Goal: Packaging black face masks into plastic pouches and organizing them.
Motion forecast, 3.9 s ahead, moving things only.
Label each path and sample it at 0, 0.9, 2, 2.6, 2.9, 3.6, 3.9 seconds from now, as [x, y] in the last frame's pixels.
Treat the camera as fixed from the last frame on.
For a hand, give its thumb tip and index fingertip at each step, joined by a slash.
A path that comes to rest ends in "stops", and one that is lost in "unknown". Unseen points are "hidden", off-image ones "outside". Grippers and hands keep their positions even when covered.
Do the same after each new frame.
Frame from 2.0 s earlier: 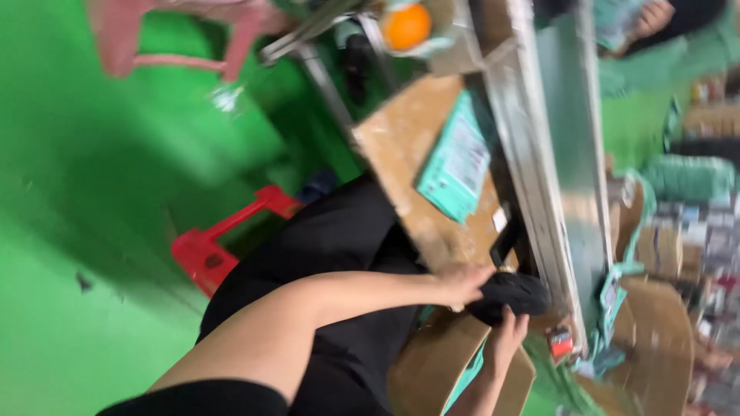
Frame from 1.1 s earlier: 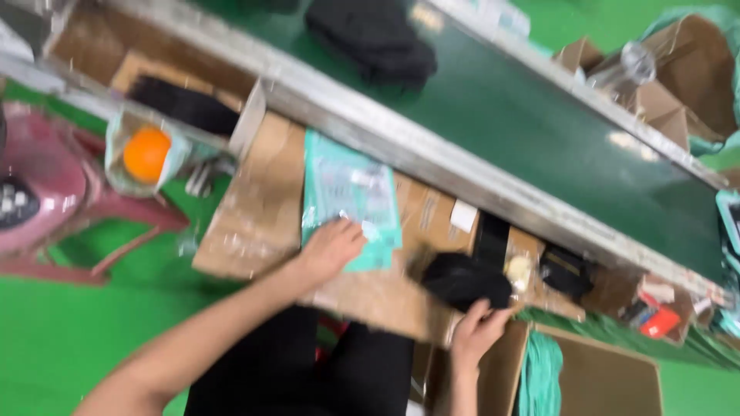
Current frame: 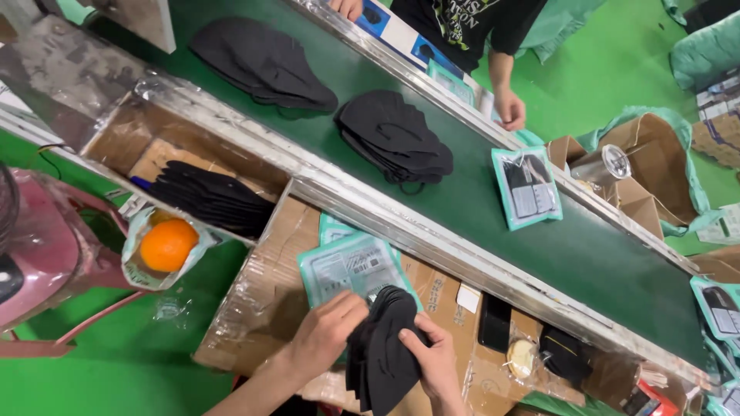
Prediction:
stack of black masks: [385, 350] [396, 318] [387, 391] [391, 406] [383, 400] [369, 353] [418, 339]
teal plastic pouch: [353, 277] [359, 281] [407, 380] [402, 392] [394, 389] [383, 342] [426, 336]
left hand: [352, 324]/[362, 316] [377, 329]/[365, 313] [371, 359]/[364, 364] [391, 387]/[389, 379] [379, 374]/[377, 368] [341, 323]/[338, 313] [415, 329]/[413, 320]
right hand: [400, 336]/[403, 324] [409, 344]/[427, 325] [450, 363]/[453, 350] [438, 370]/[435, 365] [417, 375]/[421, 373] [459, 317]/[447, 315] [488, 351]/[500, 304]

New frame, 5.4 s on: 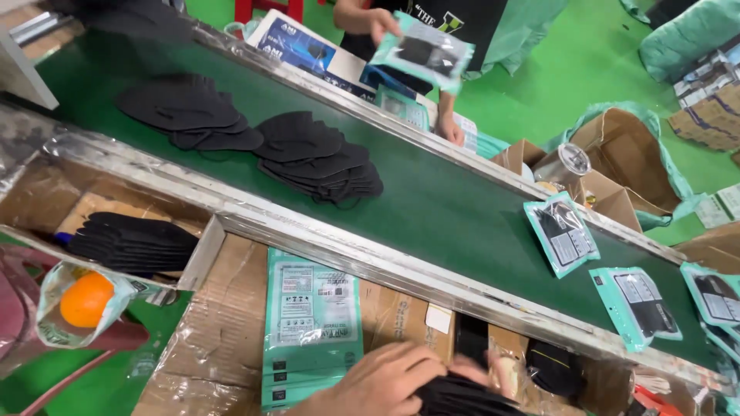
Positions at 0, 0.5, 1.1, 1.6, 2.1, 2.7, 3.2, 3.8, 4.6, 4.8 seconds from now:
stack of black masks: [462, 398] [441, 412] [441, 415] [456, 406] [354, 379] [374, 387] [371, 372] [376, 343] outside outside
teal plastic pouch: [312, 318] [312, 318] [312, 318] [312, 318] [315, 303] [340, 341] [340, 332] [371, 336] outside [394, 410]
left hand: [419, 399]/[436, 373] outside/[401, 352] outside/[409, 352] outside/[429, 374] [340, 349]/[346, 341] [363, 391]/[364, 383] [347, 370]/[341, 358] outside [348, 389]/[349, 379] [360, 386]/[360, 378]

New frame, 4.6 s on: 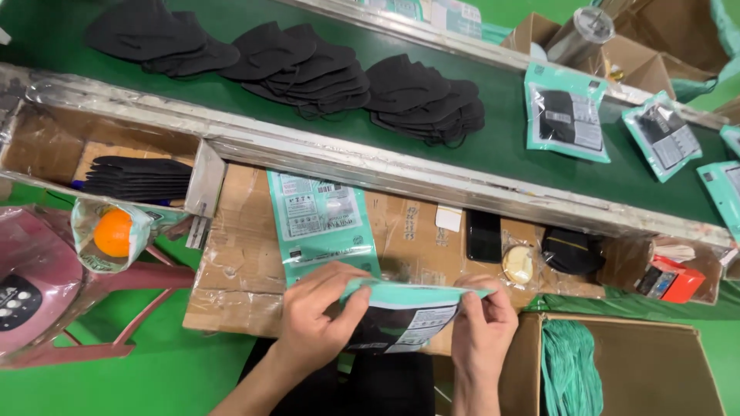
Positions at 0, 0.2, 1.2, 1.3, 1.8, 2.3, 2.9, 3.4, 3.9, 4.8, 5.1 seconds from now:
stack of black masks: [425, 101] [425, 101] [513, 251] [513, 279] [468, 294] [462, 286] [381, 292] [378, 307] [370, 222] [335, 328] [343, 328]
teal plastic pouch: [405, 314] [416, 293] [665, 224] stops
teal plastic pouch: [321, 222] [321, 222] [321, 222] [321, 222] [321, 222] [329, 225] [352, 227] [353, 230] [343, 215] [356, 311] [358, 311]
left hand: [364, 288]/[364, 279] [376, 285]/[375, 278] [479, 255]/[500, 237] [473, 290]/[488, 247] [444, 313]/[439, 254] [350, 254]/[353, 245] [362, 256]/[368, 245] [342, 280]/[342, 264] [353, 277]/[355, 272] [309, 288]/[313, 280] [327, 296]/[326, 291]
right hand: [469, 291]/[472, 283] [450, 282]/[453, 279] [507, 283]/[532, 257] [483, 295]/[493, 278] [442, 317]/[488, 277] [475, 292]/[475, 282] [391, 275]/[390, 268] [387, 285]/[407, 259] [382, 283]/[385, 283] [421, 283]/[424, 276] [415, 286]/[415, 282]

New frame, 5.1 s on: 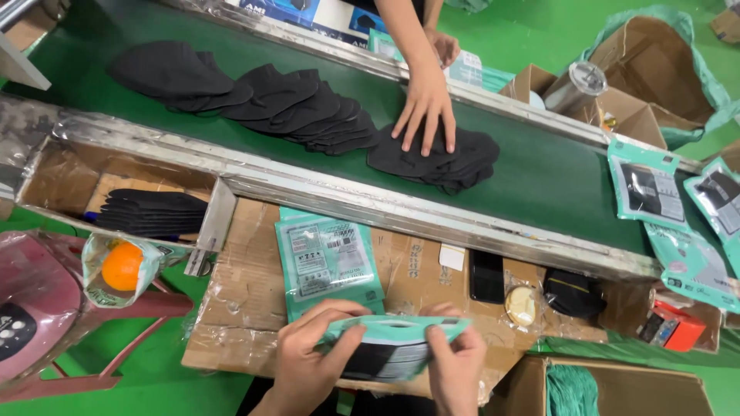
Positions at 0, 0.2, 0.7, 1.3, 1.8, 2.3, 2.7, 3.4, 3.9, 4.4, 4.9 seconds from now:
stack of black masks: [376, 359] [380, 362] [587, 255] hidden hidden hidden hidden hidden hidden hidden hidden
stack of black masks: [303, 110] [303, 110] [303, 110] [519, 326] [499, 345] [482, 346] [397, 333] [409, 321] [433, 268] [431, 316] [429, 340]
teal plastic pouch: [387, 344] [396, 350] [598, 259] [638, 241] stops
teal plastic pouch: [330, 263] [330, 263] [330, 263] [330, 263] [330, 263] [383, 276] [387, 279] [400, 263] [431, 266] [483, 277] [488, 294]
left hand: [360, 327]/[359, 321] [371, 338]/[368, 332] [355, 187]/[332, 116] [463, 335]/[487, 292] [467, 384]/[469, 315] [364, 318]/[369, 310] [375, 318]/[376, 307] [375, 318]/[366, 299] [416, 353]/[417, 345] [408, 329]/[408, 319] [388, 315]/[386, 311]
right hand: [441, 325]/[442, 321] [434, 332]/[434, 324] [586, 276]/[607, 284] [482, 332]/[499, 305] [469, 370]/[525, 337] [499, 358]/[496, 344] [407, 324]/[410, 311] [416, 319]/[429, 303] [423, 326]/[415, 320] [438, 330]/[445, 318] [458, 327]/[459, 325]

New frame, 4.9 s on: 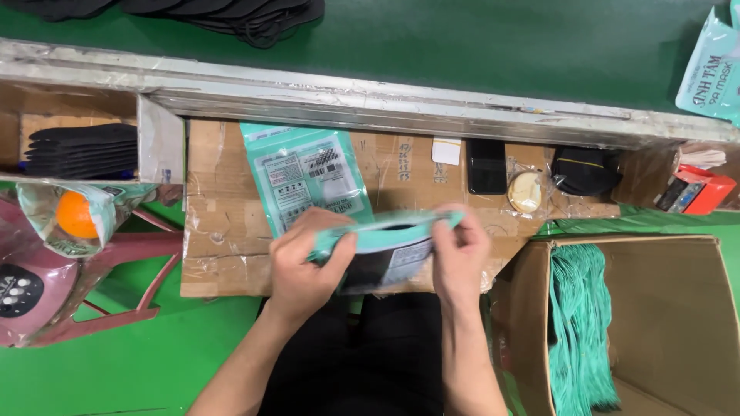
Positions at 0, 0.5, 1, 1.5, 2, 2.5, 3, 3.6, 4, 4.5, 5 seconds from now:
stack of black masks: [376, 266] [364, 271] [368, 256] [408, 224] hidden hidden hidden hidden hidden hidden hidden
stack of black masks: [243, 17] [243, 17] [243, 17] [243, 17] [342, 117] [453, 243] [448, 241] [375, 258] [393, 241] [352, 215] [366, 234]
teal plastic pouch: [387, 247] [383, 255] [364, 249] [425, 213] hidden hidden hidden hidden hidden hidden hidden
teal plastic pouch: [308, 179] [308, 179] [308, 179] [308, 179] [308, 179] [308, 179] [308, 179] [343, 200] [377, 187] [298, 177] [345, 236]
left hand: [343, 231]/[339, 227] [359, 234]/[356, 226] [371, 242]/[363, 234] [303, 151]/[292, 119] [347, 122]/[350, 119] [440, 275]/[431, 196] [408, 255]/[406, 220] [356, 239]/[358, 222] [378, 264]/[380, 254] [340, 229]/[330, 218] [369, 277]/[367, 260]
right hand: [435, 221]/[436, 219] [403, 236]/[401, 231] [385, 247]/[388, 239] [494, 235]/[490, 228] [463, 232]/[487, 192] [446, 261]/[491, 214] [468, 244]/[474, 227] [387, 237]/[390, 222] [399, 238]/[410, 220] [381, 241]/[382, 224] [399, 244]/[409, 226]

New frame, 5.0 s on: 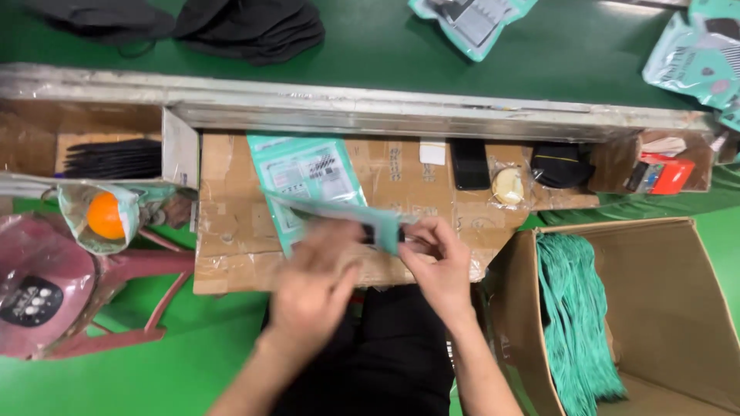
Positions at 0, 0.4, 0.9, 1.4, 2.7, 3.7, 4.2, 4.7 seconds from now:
stack of black masks: [364, 231] [368, 237] [367, 277] [378, 276] hidden hidden hidden hidden
teal plastic pouch: [341, 220] [372, 224] [377, 253] [399, 251] hidden hidden hidden hidden
clear packet of round crackers: [508, 185] [508, 185] [508, 185] [508, 185] [520, 185] [483, 224] [479, 223] [496, 236]
left hand: [366, 272]/[364, 254] [340, 243]/[338, 229] [346, 244]/[341, 239] [372, 244]/[368, 238] [430, 266]/[432, 240] [465, 247]/[474, 232] [439, 238]/[449, 230] [432, 246]/[443, 237]
right hand: [397, 246]/[406, 229] [419, 235]/[430, 217] [423, 234]/[423, 233] [407, 253]/[408, 243] [523, 202]/[540, 181] [486, 241]/[492, 219] [562, 286]/[558, 298] outside

